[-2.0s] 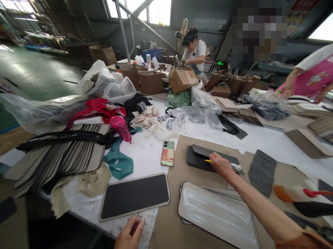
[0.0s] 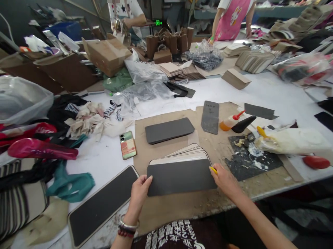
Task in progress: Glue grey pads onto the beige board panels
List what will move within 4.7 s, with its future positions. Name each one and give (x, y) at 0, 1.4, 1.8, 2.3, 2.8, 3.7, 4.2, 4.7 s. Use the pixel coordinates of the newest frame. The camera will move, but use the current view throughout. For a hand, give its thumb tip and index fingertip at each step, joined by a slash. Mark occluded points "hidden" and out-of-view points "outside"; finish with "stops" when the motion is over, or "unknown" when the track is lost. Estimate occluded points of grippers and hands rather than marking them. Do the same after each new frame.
yellow glue brush: (214, 170) (209, 162) (209, 161) (210, 161) (211, 161) (216, 171) stops
grey pad: (181, 177) (182, 171) (180, 171) (176, 173) stops
beige board panel: (180, 160) (180, 160) (180, 160) (177, 174) stops
right hand: (211, 169)/(212, 172) (207, 162)/(208, 164) (206, 162)/(208, 163) (207, 163)/(207, 163) (204, 162)/(206, 164) (201, 163)/(208, 166) stops

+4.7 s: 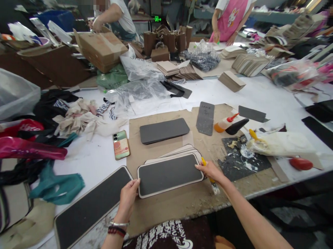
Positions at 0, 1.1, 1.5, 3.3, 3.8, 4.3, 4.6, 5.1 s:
yellow glue brush: (210, 174) (140, 190) (135, 186) (271, 141) (255, 148) (244, 163) (160, 170) (209, 162)
grey pad: (170, 174) (86, 214) (84, 211) hidden (89, 205) stops
beige board panel: (170, 176) (84, 216) (82, 214) hidden (88, 207) stops
left hand: (142, 178)/(143, 181) (37, 245)/(47, 240) (37, 243)/(49, 238) unknown
right hand: (196, 165)/(203, 168) (123, 183)/(134, 183) (122, 180)/(128, 183) (271, 144)/(271, 143) (253, 147)/(250, 149) (243, 160)/(238, 158) (159, 169)/(161, 169) (208, 161)/(210, 162)

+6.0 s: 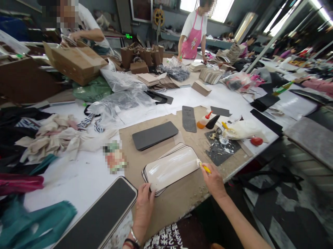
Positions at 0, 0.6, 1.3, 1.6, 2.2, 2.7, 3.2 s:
yellow glue brush: (204, 167) (168, 188) (186, 159) (193, 164) (198, 170) (159, 179) (181, 177)
left hand: (153, 190)/(151, 185) (150, 185)/(149, 189) (152, 187)/(151, 191) (154, 188)/(151, 193) (151, 191)/(149, 196) stops
right hand: (203, 167)/(201, 166) (167, 188)/(164, 187) (186, 159)/(184, 159) (192, 165)/(189, 164) (197, 171)/(196, 170) (158, 179)/(158, 178) (182, 179)/(179, 176)

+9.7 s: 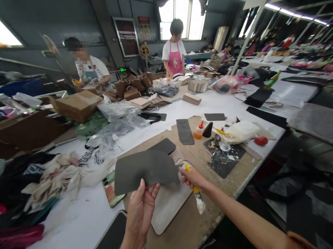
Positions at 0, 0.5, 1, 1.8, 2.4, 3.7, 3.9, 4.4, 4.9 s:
yellow glue brush: (195, 188) (185, 133) (200, 171) (193, 165) (194, 167) (193, 166) (196, 165) (204, 173) (205, 167)
beige board panel: (172, 201) (172, 201) (172, 201) (172, 201) (172, 201) (172, 201) (161, 182) (166, 187) (163, 185)
grey pad: (147, 172) (137, 177) (164, 192) (175, 190) (175, 188) (174, 190) stops
left hand: (146, 180)/(146, 174) (130, 193)/(129, 189) (149, 209)/(144, 203) (154, 209)/(156, 220) (152, 212)/(153, 221) (151, 213)/(153, 223) (149, 216)/(148, 220) (151, 221)/(150, 219) (151, 210)/(153, 219)
right hand: (180, 168)/(182, 176) (178, 134)/(178, 134) (186, 170)/(188, 174) (191, 168)/(193, 169) (191, 169)/(194, 170) (190, 170)/(193, 171) (192, 169)/(195, 169) (195, 169)/(195, 173) unknown

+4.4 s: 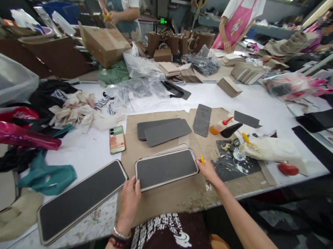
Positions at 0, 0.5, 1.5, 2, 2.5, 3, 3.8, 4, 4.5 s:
yellow glue brush: (204, 168) (210, 165) (233, 153) (184, 180) (196, 172) (201, 175) stops
beige board panel: (166, 169) (166, 168) (212, 136) (170, 162) (161, 176) (163, 168) stops
grey pad: (166, 168) (166, 167) (169, 163) (171, 160) (161, 176) (164, 168) stops
left hand: (138, 181)/(139, 178) (141, 174)/(140, 180) (151, 167)/(154, 165) (134, 165)/(145, 167) (138, 180)/(138, 179) (139, 172)/(139, 173) stops

